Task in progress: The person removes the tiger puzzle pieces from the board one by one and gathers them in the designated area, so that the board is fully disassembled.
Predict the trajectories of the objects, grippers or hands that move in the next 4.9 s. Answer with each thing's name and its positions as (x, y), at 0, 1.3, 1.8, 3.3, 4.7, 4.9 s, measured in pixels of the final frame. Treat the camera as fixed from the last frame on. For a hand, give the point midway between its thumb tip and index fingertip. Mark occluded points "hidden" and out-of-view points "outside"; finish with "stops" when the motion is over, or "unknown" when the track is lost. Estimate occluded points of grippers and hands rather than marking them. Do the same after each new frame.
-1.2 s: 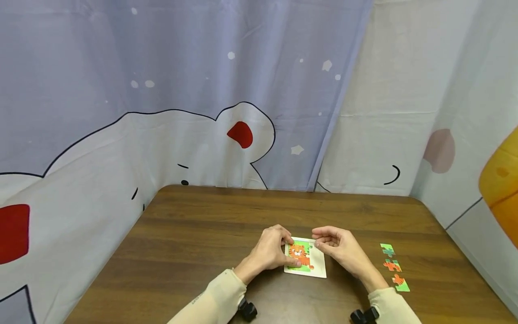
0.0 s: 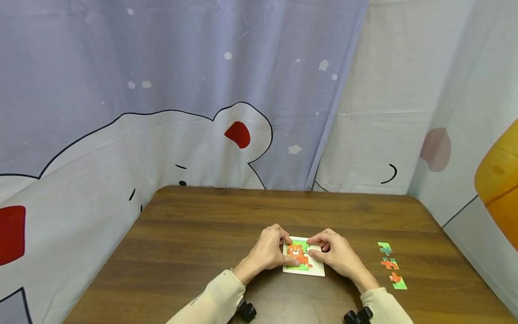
green puzzle piece with orange tab: (302, 244) (302, 244) (302, 244) (304, 240) (369, 236) (367, 240)
right hand: (305, 246) (306, 244) (306, 243) (309, 239) (372, 235) (370, 237)

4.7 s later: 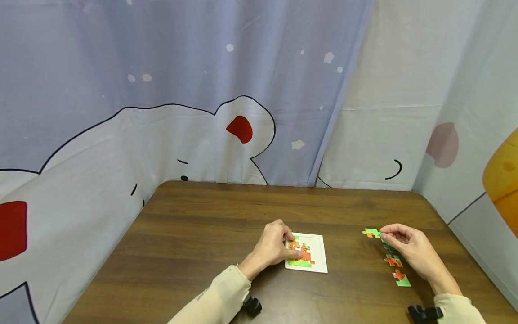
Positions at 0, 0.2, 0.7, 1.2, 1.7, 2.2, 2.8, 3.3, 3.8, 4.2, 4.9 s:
right hand: (376, 233) (374, 234) (370, 238) (370, 239) (375, 231) (377, 226) (362, 222) (325, 230) (307, 237) (303, 243) (300, 250)

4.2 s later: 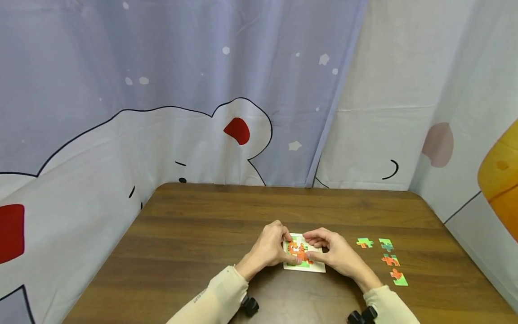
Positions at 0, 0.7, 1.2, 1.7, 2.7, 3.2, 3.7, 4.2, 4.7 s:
orange and white tiger puzzle piece: (303, 251) (303, 251) (302, 250) (302, 251) (302, 250) (303, 248) (305, 249) (312, 241) (322, 237)
right hand: (300, 243) (298, 250) (298, 249) (298, 249) (300, 248) (300, 244) (302, 244) (308, 238) (318, 234)

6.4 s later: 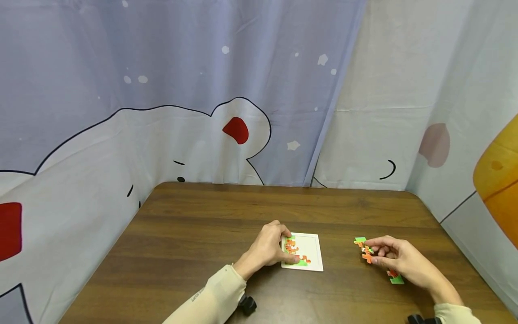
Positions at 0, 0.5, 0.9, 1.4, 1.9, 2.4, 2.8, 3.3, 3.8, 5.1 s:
right hand: (363, 250) (362, 253) (363, 252) (365, 243) (363, 236) (352, 230) (331, 227) (311, 235) (304, 244) (300, 260)

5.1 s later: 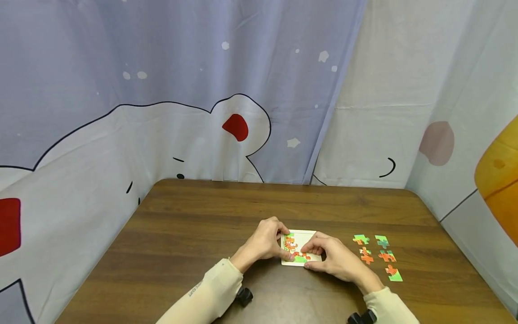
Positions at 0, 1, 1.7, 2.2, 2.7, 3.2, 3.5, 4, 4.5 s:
orange puzzle piece with green edge: (300, 257) (301, 255) (301, 254) (302, 253) (311, 245) (342, 236) (361, 236) (372, 249) (372, 267)
right hand: (299, 257) (302, 253) (301, 254) (303, 250) (312, 242) (341, 234) (361, 234) (372, 247) (371, 262)

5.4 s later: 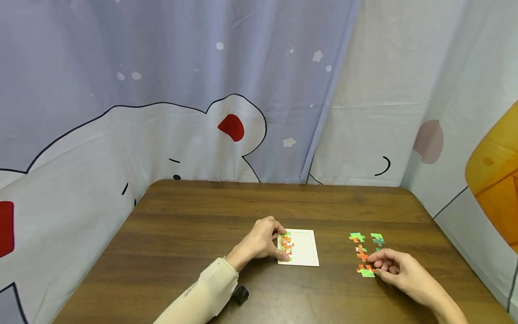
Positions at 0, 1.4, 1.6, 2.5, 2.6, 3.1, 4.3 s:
right hand: (366, 263) (322, 225) (304, 224) (287, 232) (286, 233) stops

